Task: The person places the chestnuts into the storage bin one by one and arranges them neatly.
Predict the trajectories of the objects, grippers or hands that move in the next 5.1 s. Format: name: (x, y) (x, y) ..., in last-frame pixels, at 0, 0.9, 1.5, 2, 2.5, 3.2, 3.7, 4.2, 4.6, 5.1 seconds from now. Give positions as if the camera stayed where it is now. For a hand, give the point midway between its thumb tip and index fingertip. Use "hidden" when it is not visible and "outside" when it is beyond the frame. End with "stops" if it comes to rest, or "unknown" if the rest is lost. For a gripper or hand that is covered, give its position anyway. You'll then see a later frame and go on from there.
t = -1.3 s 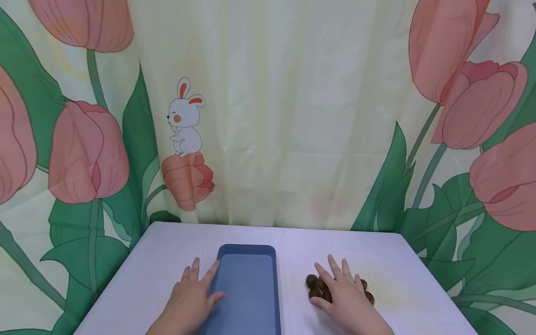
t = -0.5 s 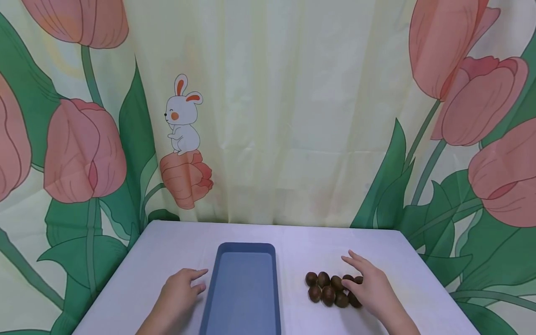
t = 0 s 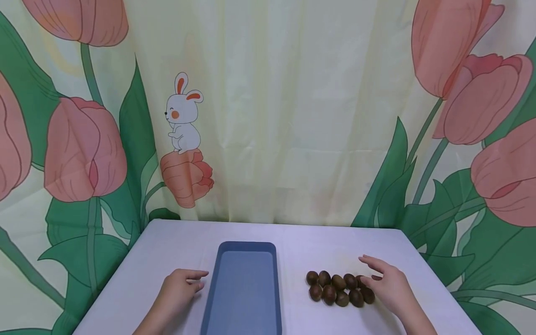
brown chestnut: (361, 281) (361, 281) (361, 280) (360, 280) (362, 276) (345, 262) (325, 254) (300, 247) (279, 246) (258, 247)
right hand: (364, 269) (369, 278) (366, 280) (364, 280) (364, 277) (348, 262) (329, 254) (303, 248) (281, 247) (259, 247)

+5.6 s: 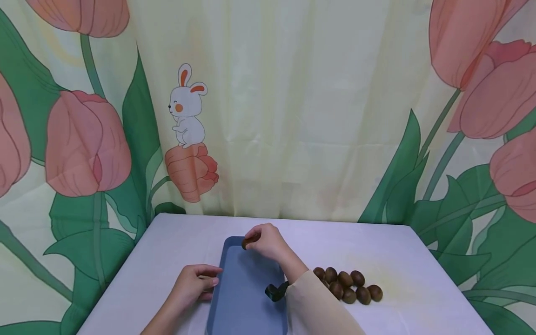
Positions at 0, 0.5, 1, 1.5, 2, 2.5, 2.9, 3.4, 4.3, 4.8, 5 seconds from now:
brown chestnut: (247, 244) (239, 252) (239, 256) stops
right hand: (246, 245) (240, 253) (240, 257) (239, 257) (241, 254) (246, 248) (255, 244) (277, 245) (322, 262) (340, 268) (348, 269)

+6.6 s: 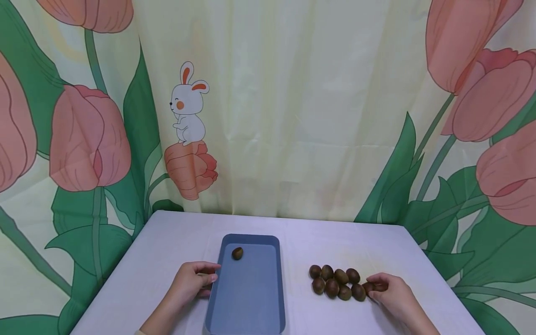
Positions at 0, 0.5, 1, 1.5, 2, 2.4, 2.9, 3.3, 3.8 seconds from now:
brown chestnut: (369, 289) (371, 291) (371, 291) (371, 290) (371, 282) (357, 275) (331, 261) (317, 253) (304, 249)
right hand: (372, 291) (373, 293) (372, 293) (372, 292) (371, 283) (357, 275) (333, 263) (319, 254) (304, 250)

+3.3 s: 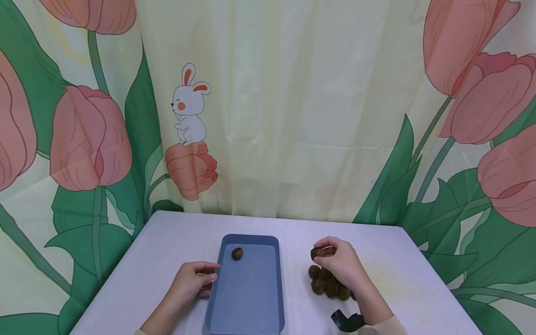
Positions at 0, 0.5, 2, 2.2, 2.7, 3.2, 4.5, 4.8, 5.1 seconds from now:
brown chestnut: (317, 253) (303, 249) (259, 240) (255, 241) (244, 251) (242, 261) (240, 264) stops
right hand: (318, 255) (304, 250) (257, 241) (253, 241) (241, 254) (241, 262) stops

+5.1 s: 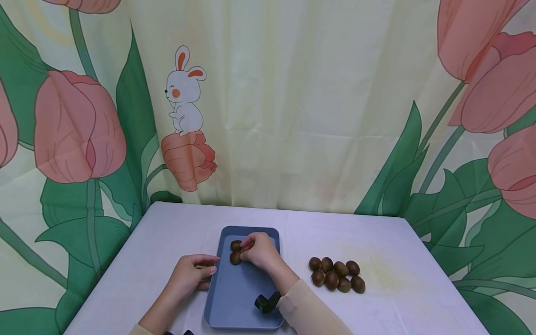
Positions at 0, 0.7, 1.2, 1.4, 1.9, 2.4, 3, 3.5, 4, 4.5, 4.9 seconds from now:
right hand: (243, 254) (250, 251) (258, 249) (262, 248) (275, 250) (295, 252) (314, 258) (330, 263) (343, 265) (355, 266) (363, 266)

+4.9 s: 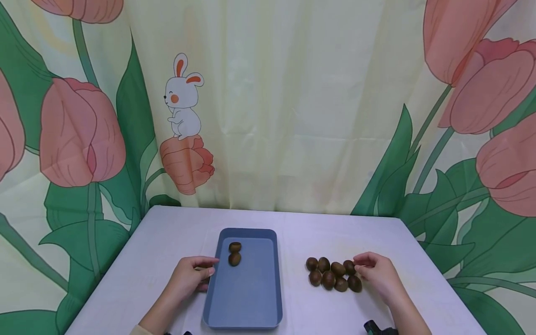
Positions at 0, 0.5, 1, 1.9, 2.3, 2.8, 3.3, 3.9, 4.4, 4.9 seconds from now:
brown chestnut: (349, 267) (349, 267) (349, 266) (347, 259) (339, 253) (325, 249) (312, 249) (291, 245) (274, 245) (259, 248)
right hand: (359, 264) (356, 264) (351, 265) (351, 257) (343, 253) (329, 249) (315, 249) (294, 245) (276, 246) (262, 249)

